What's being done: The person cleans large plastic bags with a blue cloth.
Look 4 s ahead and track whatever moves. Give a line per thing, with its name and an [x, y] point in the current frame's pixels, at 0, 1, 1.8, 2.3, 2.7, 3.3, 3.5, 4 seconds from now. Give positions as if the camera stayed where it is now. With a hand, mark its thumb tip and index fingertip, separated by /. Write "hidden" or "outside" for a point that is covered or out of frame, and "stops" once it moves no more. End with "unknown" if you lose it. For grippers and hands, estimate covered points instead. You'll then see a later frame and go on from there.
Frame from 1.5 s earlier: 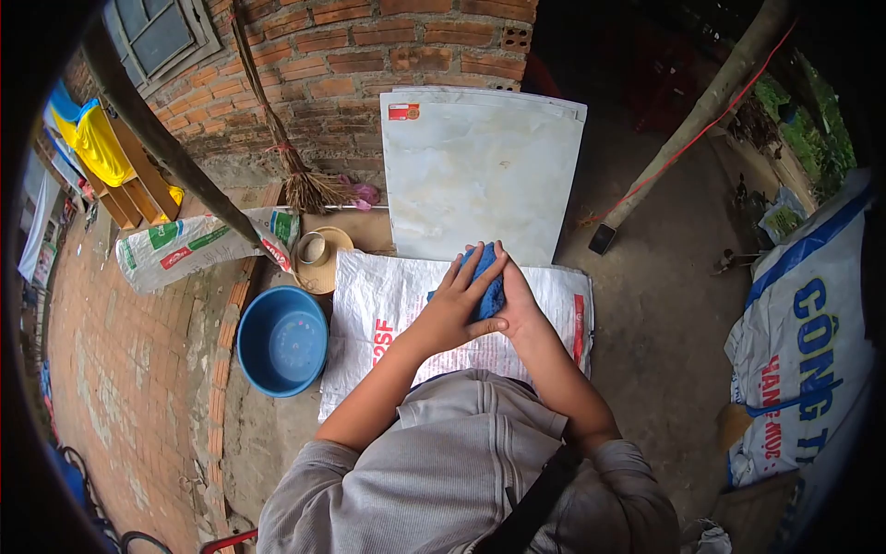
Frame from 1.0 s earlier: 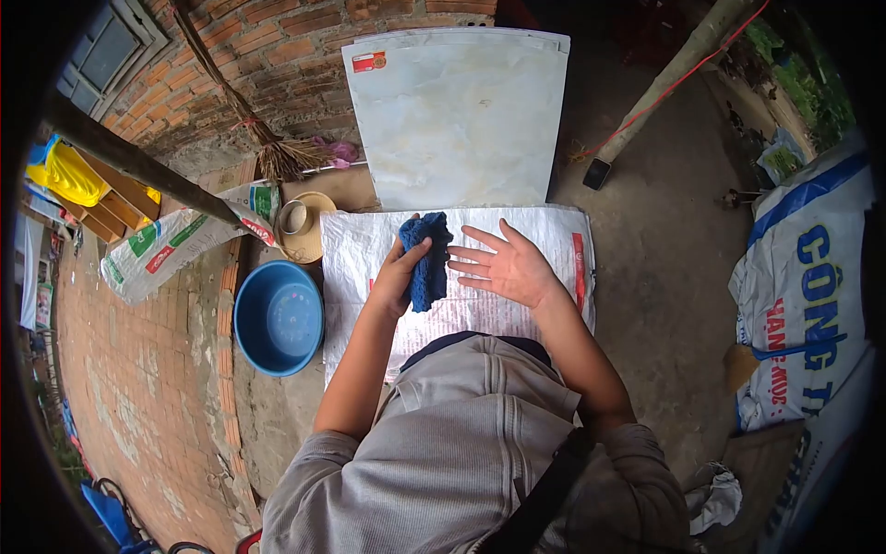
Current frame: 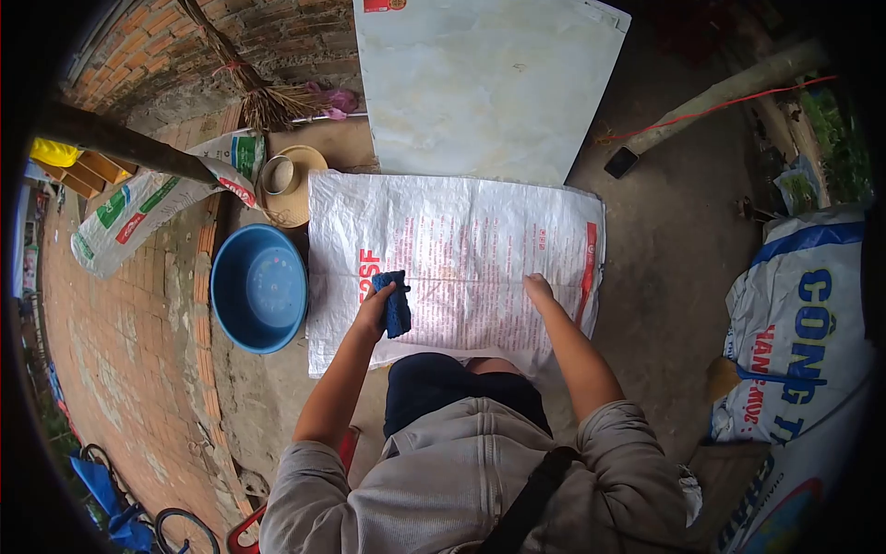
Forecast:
blue cloth: [395, 302] [426, 268] [499, 238] [383, 230] [512, 256] [431, 228] [519, 269] [398, 224]
left hand: [393, 282]/[395, 279] [436, 274]/[444, 256] [502, 251]/[516, 240] [399, 234]/[397, 217] [508, 273]/[524, 262] [445, 242]/[453, 221] [519, 282]/[534, 272] [416, 234]/[416, 215]
right hand: [518, 276]/[526, 273] [522, 265]/[545, 274] [521, 268]/[544, 273] [523, 267]/[544, 272] [522, 269]/[543, 273] [524, 267]/[544, 273] [520, 279]/[541, 281] [524, 267]/[543, 272]

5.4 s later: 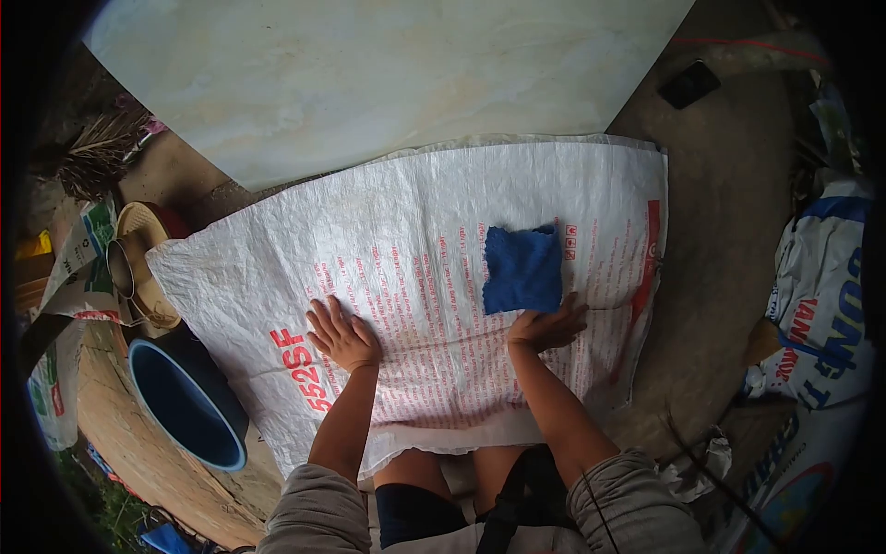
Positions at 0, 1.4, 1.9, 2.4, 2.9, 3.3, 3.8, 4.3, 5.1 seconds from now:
blue cloth: [523, 269] [523, 269] [425, 266] [550, 244] [488, 287] [488, 285] [485, 288] [425, 295] [453, 281]
right hand: [541, 298]/[577, 294] [545, 301]/[577, 297] [401, 292]/[412, 251] [539, 250]/[550, 225] [469, 307]/[480, 282] [466, 307]/[480, 283] [489, 282]/[496, 264] [497, 294]/[533, 274] [495, 295]/[533, 273]

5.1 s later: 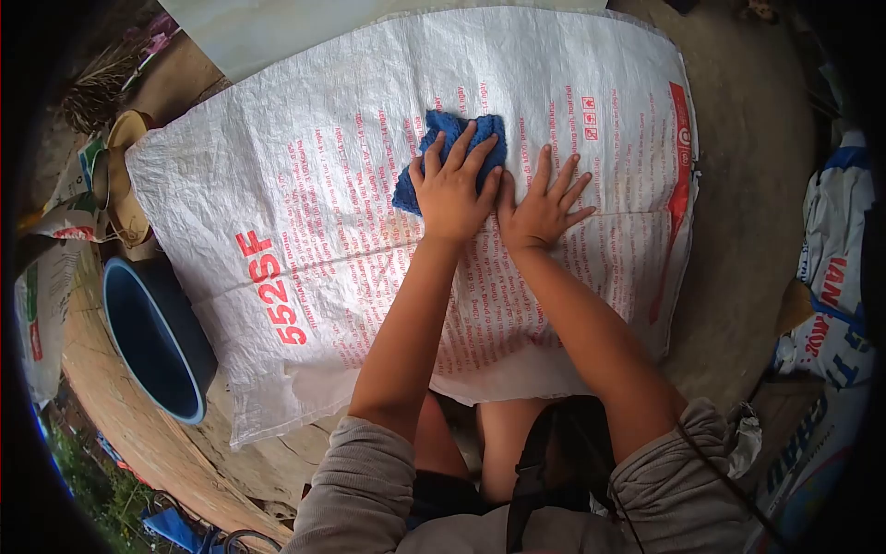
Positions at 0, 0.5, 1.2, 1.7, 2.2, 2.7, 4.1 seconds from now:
blue cloth: [451, 161] [259, 251] [451, 169] [256, 236] [441, 165] [303, 214] [234, 243]
left hand: [496, 171]/[491, 137] [266, 235]/[251, 217] [485, 193]/[495, 164] [263, 225]/[246, 202] [477, 179]/[479, 139] [317, 220]/[326, 187] [238, 236]/[229, 206]

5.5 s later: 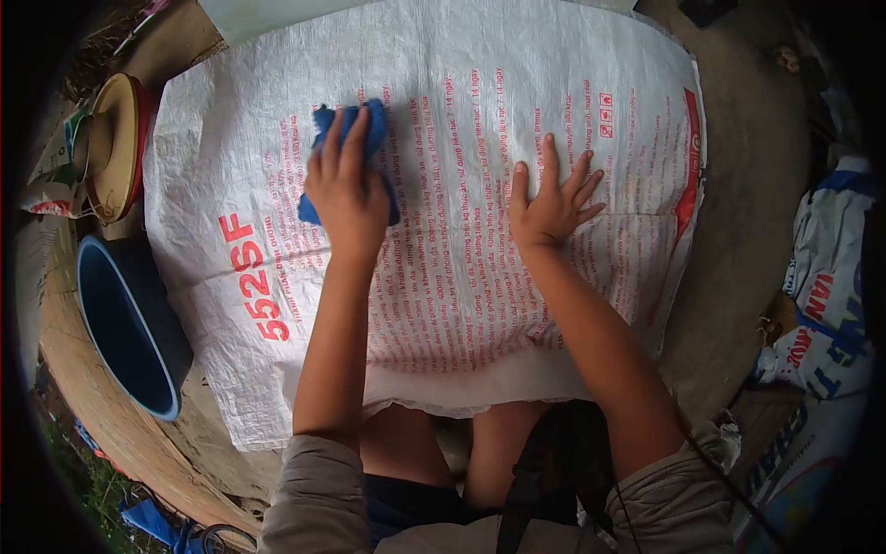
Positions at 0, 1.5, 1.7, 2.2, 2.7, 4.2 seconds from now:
blue cloth: [349, 161] [317, 183] [228, 271] [238, 296] [245, 297] [409, 208]
left hand: [365, 162]/[364, 114] [349, 183]/[348, 151] [237, 258]/[223, 237] [244, 285]/[219, 269] [238, 294]/[217, 275] [281, 259]/[255, 241]

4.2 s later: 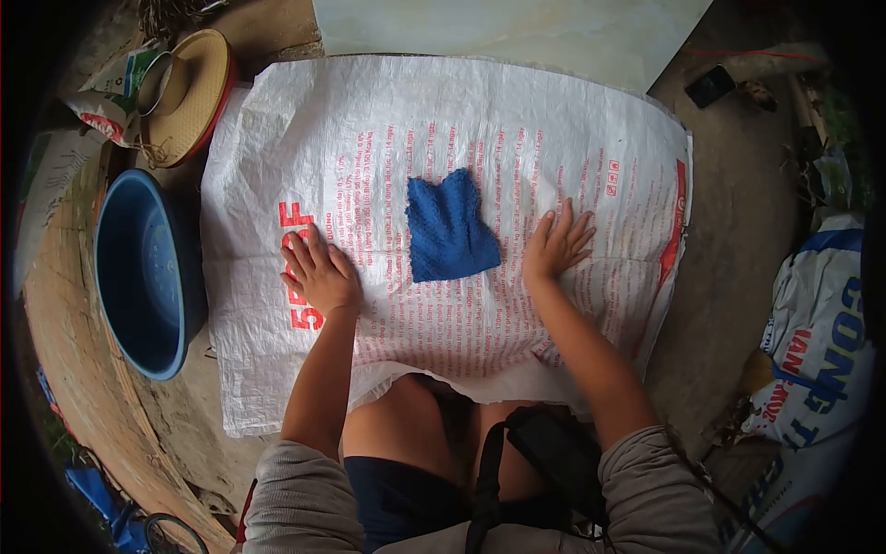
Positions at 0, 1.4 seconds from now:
blue cloth: [448, 229] [473, 223]
left hand: [330, 247]/[308, 226] [261, 278]/[285, 253]
right hand: [539, 212]/[566, 197] [465, 293]/[462, 245]

